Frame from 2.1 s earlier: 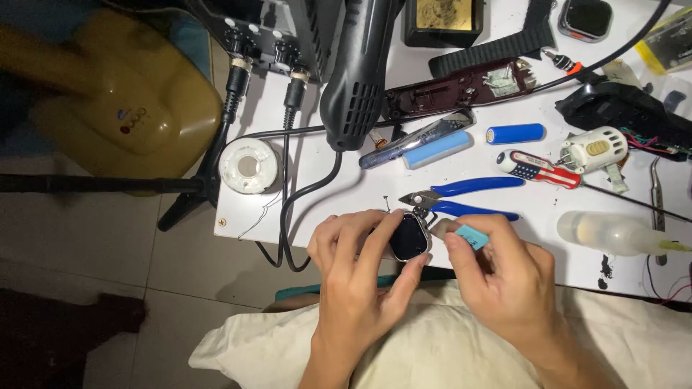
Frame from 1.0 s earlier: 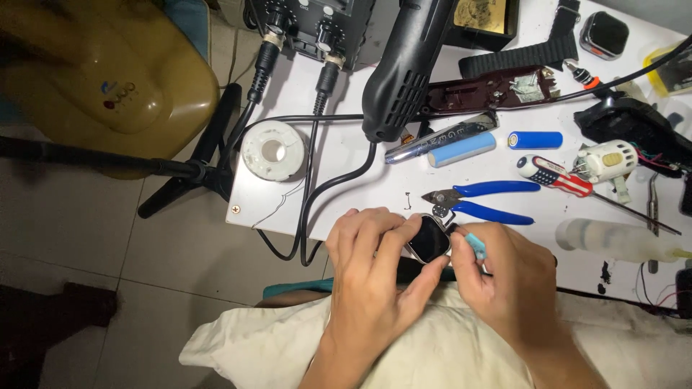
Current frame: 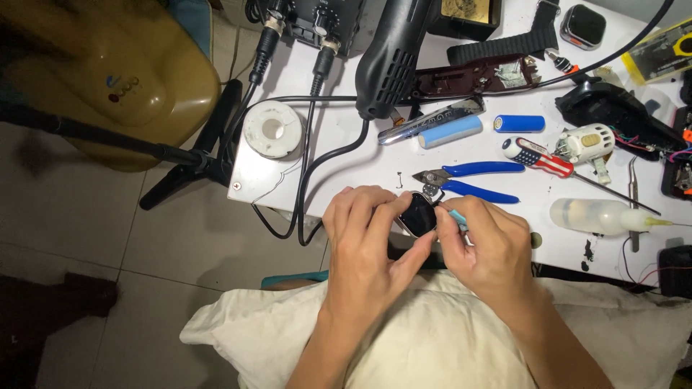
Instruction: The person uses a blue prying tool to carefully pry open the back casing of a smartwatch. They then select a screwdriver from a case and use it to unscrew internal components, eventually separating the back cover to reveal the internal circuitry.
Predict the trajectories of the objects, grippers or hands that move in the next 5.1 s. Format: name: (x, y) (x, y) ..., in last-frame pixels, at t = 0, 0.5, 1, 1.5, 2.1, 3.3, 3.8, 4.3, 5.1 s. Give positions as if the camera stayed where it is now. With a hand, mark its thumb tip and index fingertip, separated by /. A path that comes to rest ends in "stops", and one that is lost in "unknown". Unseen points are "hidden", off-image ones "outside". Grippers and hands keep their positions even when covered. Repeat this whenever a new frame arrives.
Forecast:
light blue prying tool with metal blade: (456, 217) (454, 213) (450, 213) (452, 209) (449, 205) (460, 201) (443, 199) (456, 193) (453, 199)
right hand: (444, 208)/(448, 214) (441, 205)/(446, 211) (438, 203)/(441, 208) (440, 201)/(444, 206) (437, 198)/(439, 202) (447, 198)/(453, 208) (443, 201)/(451, 203) stops

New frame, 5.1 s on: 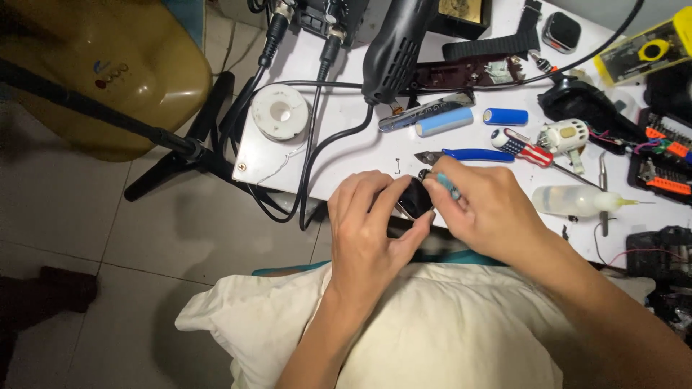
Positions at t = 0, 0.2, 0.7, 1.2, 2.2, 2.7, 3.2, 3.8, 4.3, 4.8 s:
light blue prying tool with metal blade: (446, 185) (445, 186) (446, 180) (445, 185) (447, 192) (456, 188) (447, 190) (451, 184) (447, 182) (450, 170)
left hand: (428, 206)/(407, 182) (428, 208)/(408, 183) (430, 206)/(406, 181) (427, 203)/(404, 181) (428, 204)/(406, 181) (431, 203)/(406, 182) (433, 205)/(407, 178) (432, 207)/(393, 175) (435, 206)/(403, 179) (435, 207)/(404, 177)
right hand: (430, 185)/(441, 191) (432, 185)/(441, 191) (430, 175)/(438, 187) (432, 182)/(435, 191) (433, 189)/(437, 194) (441, 189)/(445, 198) (437, 182)/(442, 200) (438, 180)/(451, 194) (439, 175)/(444, 196) (435, 162)/(443, 184)

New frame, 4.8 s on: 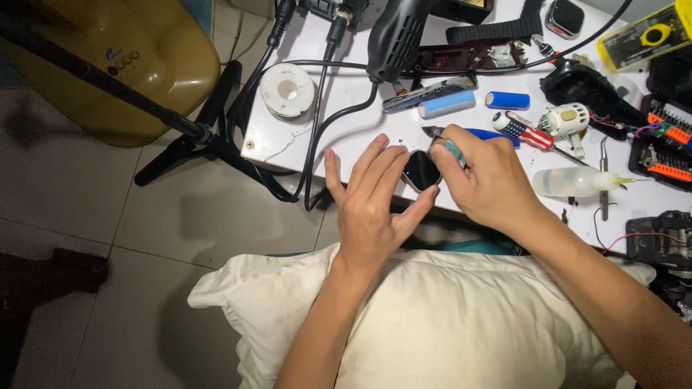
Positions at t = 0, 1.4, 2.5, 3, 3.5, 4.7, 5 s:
light blue prying tool with metal blade: (453, 151) (454, 163) (446, 155) (440, 150) (436, 145) (435, 137) (449, 129)
blue-handled flush cutters: (472, 134) (472, 134) (472, 134) (472, 134) (477, 131) (488, 123) (482, 121)
screwdriver with American flag handle: (524, 131) (524, 131) (524, 131) (524, 131) (524, 131) (525, 117) (524, 116)
right hand: (438, 143)/(446, 165) (444, 155)/(449, 175) (435, 145)/(442, 164) (430, 144)/(440, 159) (429, 142)/(439, 158) (429, 141)/(428, 146) (428, 125)/(435, 149)

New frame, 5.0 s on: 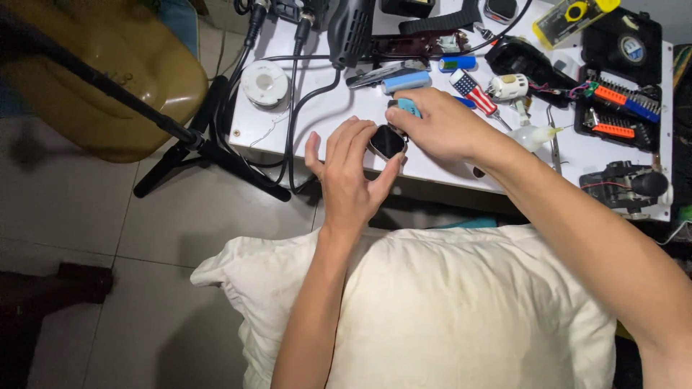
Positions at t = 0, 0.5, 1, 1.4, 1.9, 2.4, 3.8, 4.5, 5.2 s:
silver smartwatch body with black screen: (387, 142) (387, 144) (389, 131) (387, 135) (391, 139) (403, 150) (402, 154) (412, 157) (410, 161)
light blue prying tool with metal blade: (407, 107) (416, 124) (437, 163) (435, 160) (434, 152) (436, 153) (460, 157) (460, 134) (462, 150)
left hand: (404, 155)/(377, 131) (399, 162)/(381, 130) (385, 149)/(383, 126) (381, 145)/(380, 130) (384, 147)/(382, 131) (420, 179)/(395, 135) (415, 183)/(391, 140) (425, 185)/(402, 141) (421, 193)/(402, 147)
right hand: (389, 105)/(397, 126) (402, 123)/(414, 131) (420, 158)/(428, 155) (417, 155)/(422, 161) (416, 146)/(420, 158) (422, 147)/(424, 152) (441, 153)/(448, 129) (427, 141)/(425, 144) (433, 151)/(429, 155)

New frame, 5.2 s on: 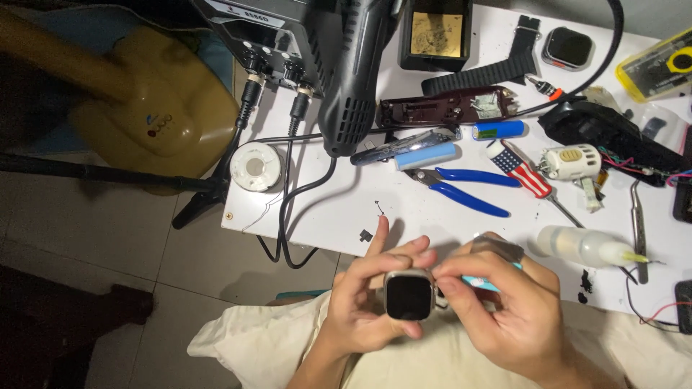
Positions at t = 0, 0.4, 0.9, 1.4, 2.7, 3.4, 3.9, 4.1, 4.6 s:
silver smartwatch body with black screen: (409, 296) (409, 304) (408, 308) (403, 293) (396, 239) (396, 230) stops
light blue prying tool with metal blade: (487, 279) (487, 283) (484, 280) (511, 260) (467, 239) (445, 267) (431, 288) (428, 293) (445, 317)
left hand: (422, 338)/(403, 266) (420, 343)/(403, 273) (420, 358)/(398, 275) (421, 336)/(390, 267) (421, 262)/(384, 218) (397, 279)/(401, 264) (393, 281)/(391, 288) (392, 285)/(393, 294) (419, 322)/(407, 327)
right hand: (446, 275)/(443, 275) (446, 281)/(442, 280) (440, 280)/(440, 277) (490, 256)/(484, 218) (451, 249)/(456, 214) (435, 280)/(440, 252) (419, 289)/(432, 270) (413, 294)/(427, 279) (423, 318)/(435, 295)

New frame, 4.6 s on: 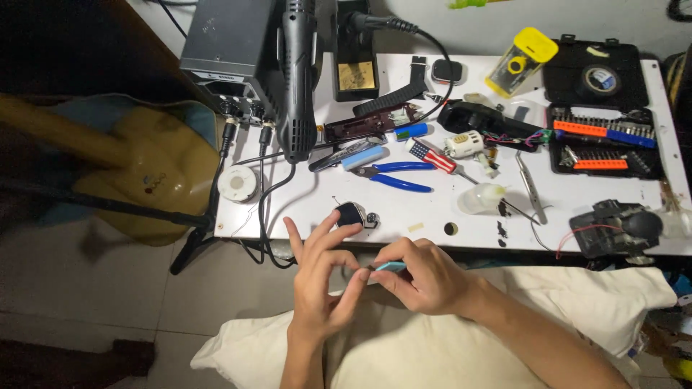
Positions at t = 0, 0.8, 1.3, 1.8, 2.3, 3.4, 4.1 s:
light blue prying tool with metal blade: (386, 267) (388, 281) (384, 277) (379, 273) (404, 215) (379, 205) (385, 222)
left hand: (361, 265)/(354, 273) (370, 284)/(363, 287) (368, 277)/(357, 285) (367, 268)/(360, 279) (359, 240)/(336, 199) (358, 222)/(331, 218) (355, 219)/(332, 219)
right hand: (375, 277)/(381, 258) (377, 290)/(379, 273) (376, 290)/(378, 272) (371, 281)/(381, 270) (390, 217)/(393, 213) (366, 208)/(371, 209) (371, 217)/(378, 219)

